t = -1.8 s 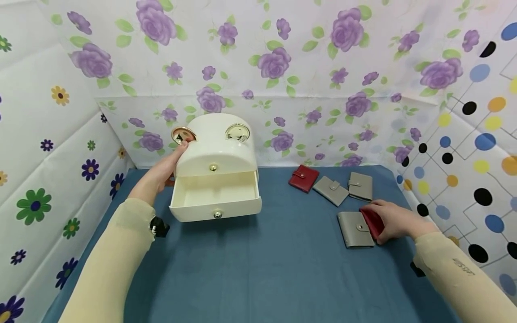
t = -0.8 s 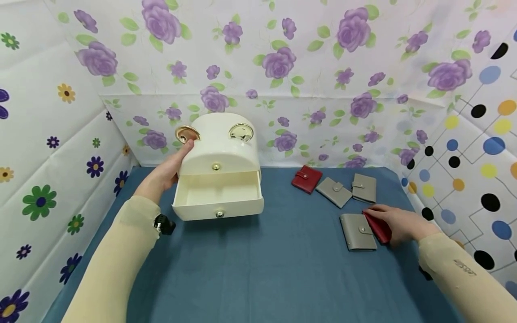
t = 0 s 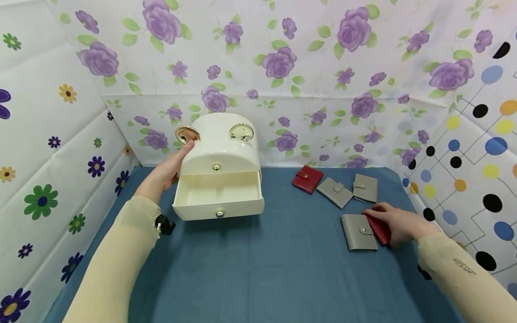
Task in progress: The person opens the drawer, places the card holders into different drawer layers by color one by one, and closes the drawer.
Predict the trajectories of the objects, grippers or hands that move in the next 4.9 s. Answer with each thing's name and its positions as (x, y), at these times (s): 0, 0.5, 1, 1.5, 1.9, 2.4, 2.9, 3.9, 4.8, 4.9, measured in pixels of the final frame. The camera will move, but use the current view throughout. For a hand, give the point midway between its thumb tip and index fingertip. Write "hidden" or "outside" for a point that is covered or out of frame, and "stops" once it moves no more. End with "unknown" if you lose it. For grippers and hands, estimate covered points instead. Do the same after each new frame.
red card holder: (380, 229) (380, 229) (381, 229) (382, 230) (385, 229) (386, 221) (373, 210) (302, 200) (271, 193) (267, 192)
right hand: (371, 226) (371, 226) (373, 228) (373, 229) (375, 228) (373, 220) (361, 209) (296, 201) (265, 194) (262, 193)

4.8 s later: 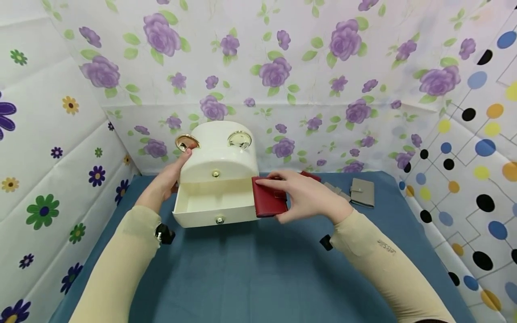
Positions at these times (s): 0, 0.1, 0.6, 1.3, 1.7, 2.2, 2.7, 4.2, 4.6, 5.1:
red card holder: (269, 197) (265, 196) (251, 196) (236, 201) (231, 201) (224, 201) (217, 200) (211, 201) stops
right hand: (263, 198) (261, 197) (247, 198) (231, 203) (226, 203) (220, 204) (213, 203) (207, 202) (209, 200) (209, 195)

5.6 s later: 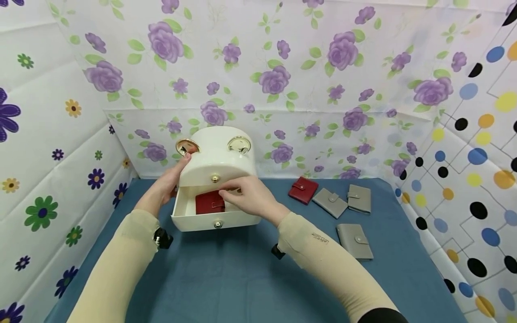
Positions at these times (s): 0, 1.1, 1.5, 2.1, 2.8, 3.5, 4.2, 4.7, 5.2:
right hand: (218, 192) (265, 182) (283, 189) (293, 188) (292, 191) stops

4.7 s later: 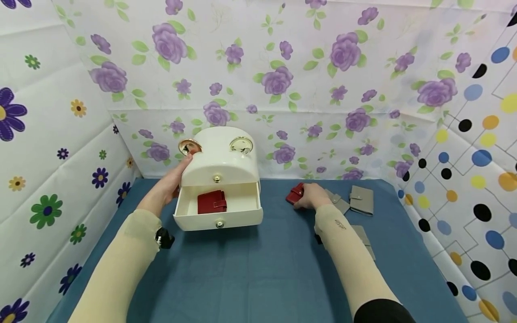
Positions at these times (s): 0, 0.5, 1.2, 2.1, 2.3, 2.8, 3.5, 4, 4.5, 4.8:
red card holder: (296, 194) (296, 194) (295, 196) (295, 196) (296, 197) (293, 195) (288, 186) (279, 181) (262, 188) (251, 197)
right hand: (294, 197) (294, 195) (294, 201) (291, 196) (291, 196) (289, 194) (281, 187) (271, 183) (256, 192) (246, 200)

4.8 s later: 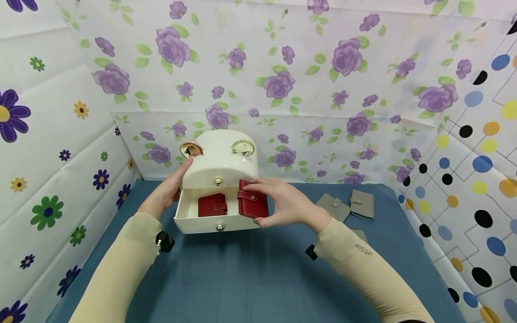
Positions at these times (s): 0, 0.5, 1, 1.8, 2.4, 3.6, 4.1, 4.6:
red card holder: (253, 200) (244, 206) (240, 208) (237, 209) (241, 204) stops
right hand: (247, 203) (238, 210) (232, 212) (230, 214) (232, 213) (233, 207) (253, 189) (256, 216)

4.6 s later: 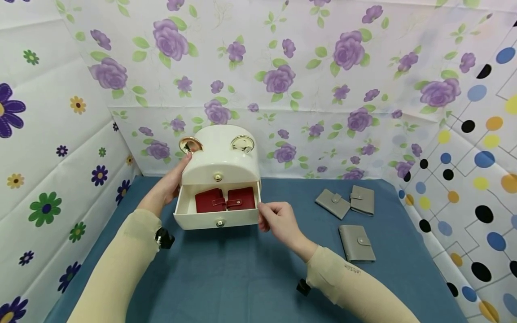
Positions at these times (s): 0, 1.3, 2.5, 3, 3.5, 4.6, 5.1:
cream drawer with gold knob: (219, 207) (219, 207) (218, 207) (218, 204) (219, 200) (221, 193) (221, 192)
right hand: (256, 212) (218, 226) (216, 221) (215, 219) (216, 213) (218, 197) (217, 195)

